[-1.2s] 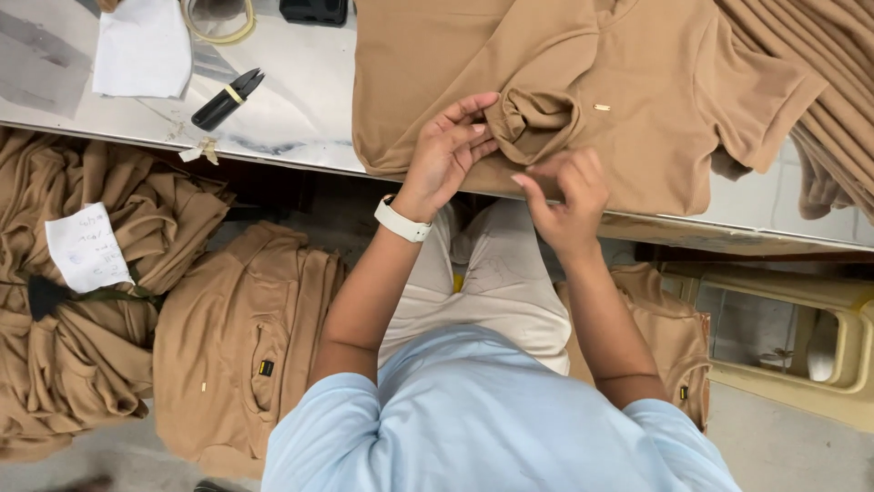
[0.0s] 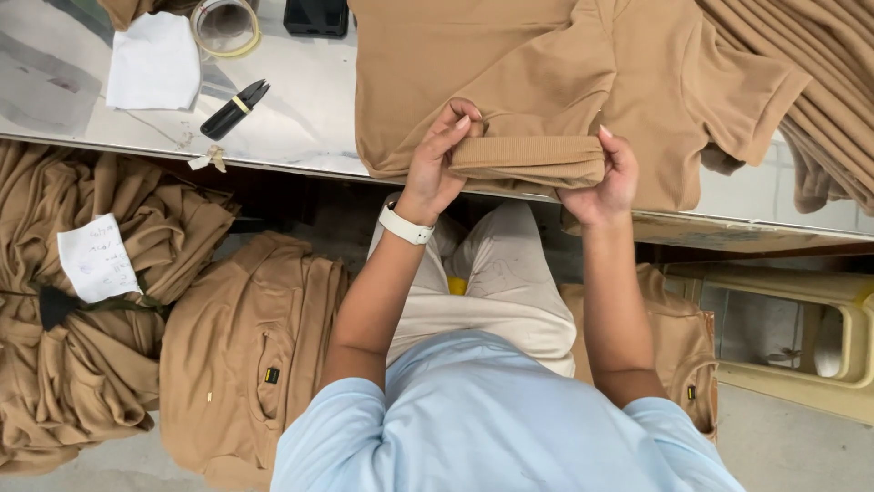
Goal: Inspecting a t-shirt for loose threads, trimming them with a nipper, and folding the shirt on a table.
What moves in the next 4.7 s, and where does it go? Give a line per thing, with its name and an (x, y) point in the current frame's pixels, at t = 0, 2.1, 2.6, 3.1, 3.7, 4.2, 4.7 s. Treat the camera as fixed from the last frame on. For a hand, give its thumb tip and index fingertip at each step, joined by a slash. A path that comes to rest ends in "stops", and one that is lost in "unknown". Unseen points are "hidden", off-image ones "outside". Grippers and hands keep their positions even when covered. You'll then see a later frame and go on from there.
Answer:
tan t-shirt: (546, 96) (554, 93) (582, 85) (597, 88) (591, 102) (567, 93) (601, 104)
left hand: (467, 118)/(473, 114) outside (475, 207)/(447, 157) (490, 188)/(491, 155) (507, 196)/(479, 120) (469, 157)/(451, 108) (324, 114)/(311, 92)
right hand: (607, 134)/(585, 144) (623, 112)/(636, 46) (508, 191)/(509, 191) (651, 138)/(626, 119) (527, 154)/(517, 143) (537, 145)/(536, 147) (599, 161)/(583, 190)

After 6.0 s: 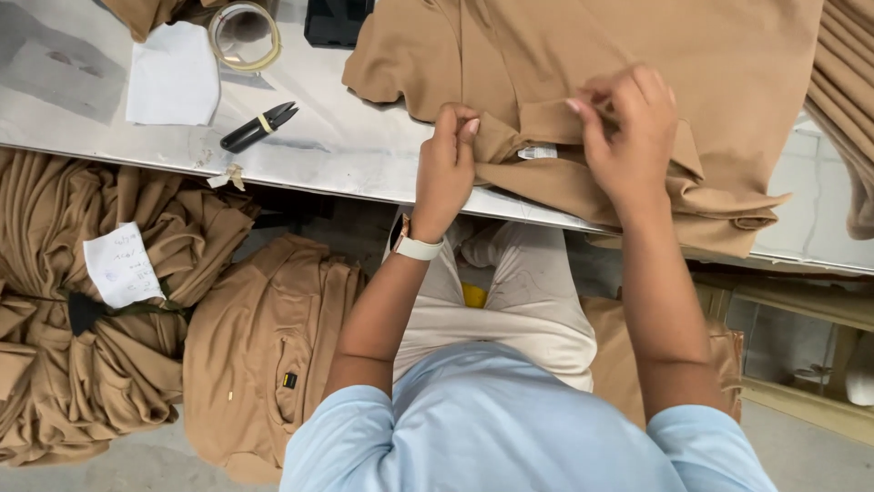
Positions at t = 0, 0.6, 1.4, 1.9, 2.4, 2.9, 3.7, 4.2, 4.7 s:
tan t-shirt: (615, 96) (600, 115) (596, 143) (601, 156) (602, 163) (604, 144) (615, 151) (623, 170) (602, 168)
left hand: (470, 124)/(475, 123) (559, 163)/(534, 124) (399, 190)/(388, 203) (400, 200)/(387, 208) (387, 221)/(386, 206) (396, 156)/(379, 142) (416, 216)/(397, 182) (382, 227)/(379, 224) (399, 244)/(394, 257)
right hand: (575, 96)/(588, 101) (777, 246)/(804, 222) (765, 229)/(781, 237) (752, 275)/(788, 275) (762, 285)/(745, 251) (789, 195)/(786, 195) (798, 277)/(803, 253) (823, 294)/(820, 300) (766, 274)/(776, 275)

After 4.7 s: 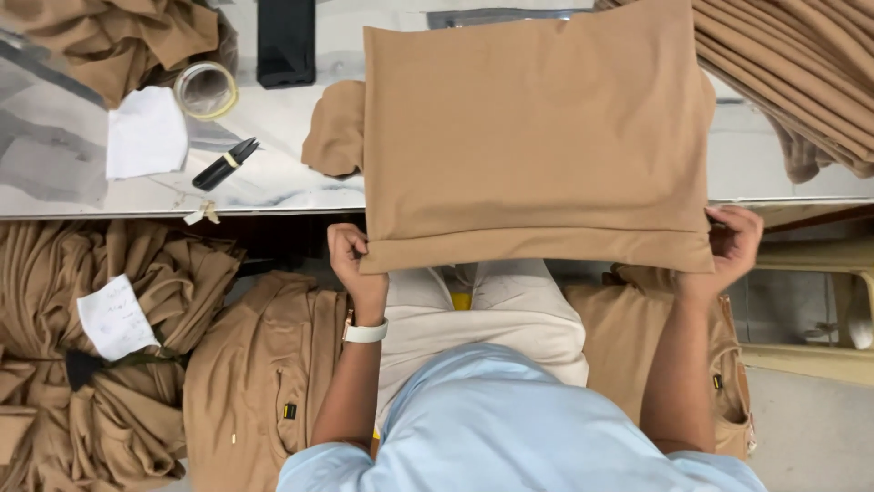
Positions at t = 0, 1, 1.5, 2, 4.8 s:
tan t-shirt: (533, 144) (504, 113) (505, 111) (507, 110) (520, 121)
left hand: (365, 245)/(360, 256) (293, 131)/(279, 108) (286, 135)/(278, 107) (290, 138)/(282, 108) (369, 218)/(370, 209)
right hand: (707, 216)/(714, 214) (722, 125)/(705, 104) (738, 125)/(714, 100) (757, 135)/(711, 95) (697, 188)/(700, 163)

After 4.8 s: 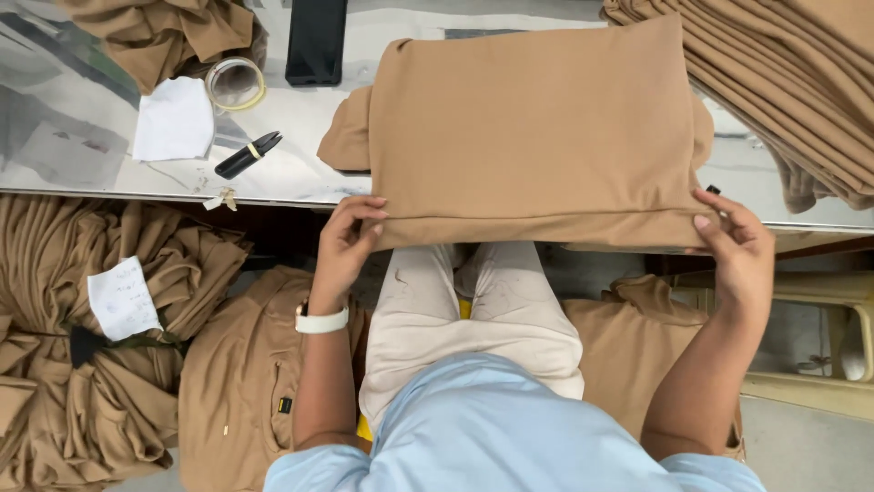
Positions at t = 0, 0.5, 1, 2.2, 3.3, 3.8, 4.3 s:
tan t-shirt: (533, 139) (540, 96) outside (489, 109) (550, 233) (555, 199) (561, 160)
left hand: (380, 223)/(382, 214) (210, 92)/(134, 8) (312, 61)/(275, 7) (377, 128)/(357, 125) (290, 197)/(282, 156) unknown

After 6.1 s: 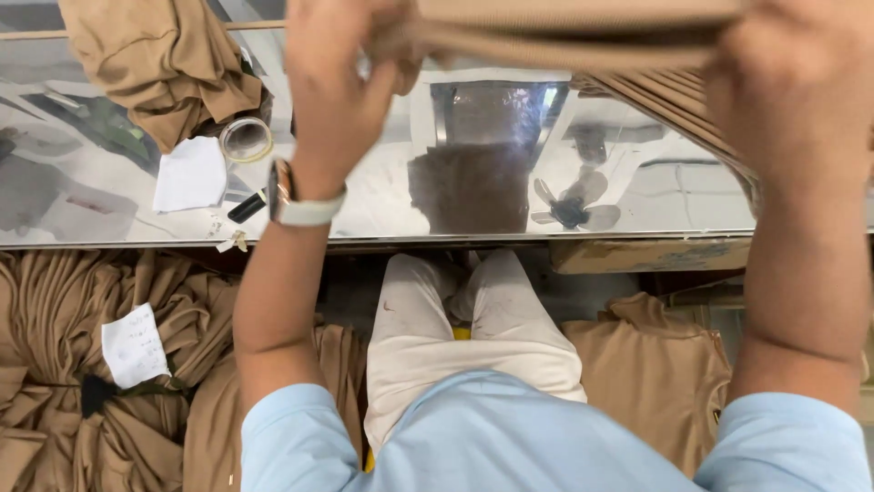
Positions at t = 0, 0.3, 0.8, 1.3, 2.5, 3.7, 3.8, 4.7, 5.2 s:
tan t-shirt: (560, 34) (494, 161) (497, 175) (498, 172) (494, 170) (490, 187) (488, 187) (481, 191) (482, 192)
left hand: (384, 44)/(393, 21) (441, 233)/(448, 236) (448, 254)/(458, 256) (483, 261)/(476, 233) (512, 236)/(527, 212) (411, 173)/(411, 122) (413, 169)/(411, 123) (406, 161)/(409, 126) (406, 162)/(409, 127)

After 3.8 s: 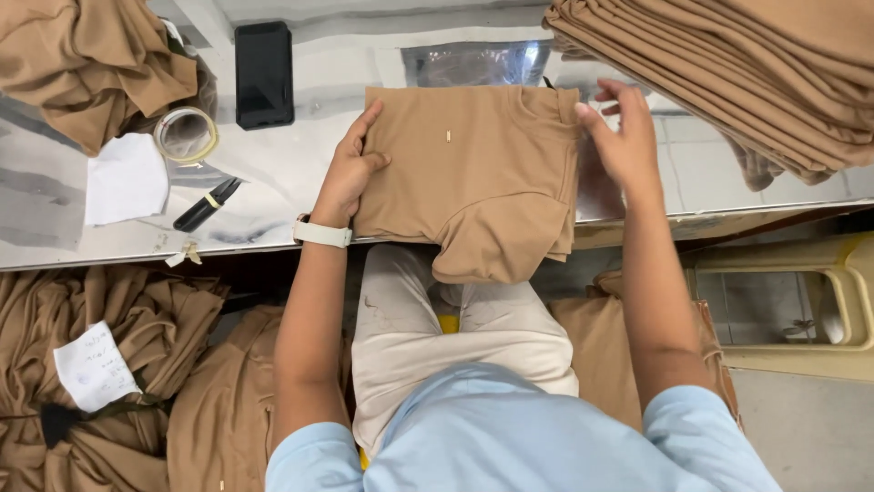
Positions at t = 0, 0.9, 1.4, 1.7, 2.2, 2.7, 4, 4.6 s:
tan t-shirt: (471, 172) (464, 177) (465, 178) (467, 179) (459, 176) stops
left hand: (386, 158)/(380, 104) (377, 150)/(378, 108) (378, 150)/(379, 109) (378, 148)/(378, 109) (373, 143)/(375, 104) (519, 157)/(524, 157) (519, 97)/(516, 101) (531, 106)/(529, 110)
right hand: (577, 112)/(594, 88) (570, 124)/(565, 108) (670, 81)/(628, 118) (593, 107)/(585, 125) (580, 163)/(584, 156) (600, 148)/(601, 150) (623, 114)/(638, 114) (548, 109)/(553, 112)

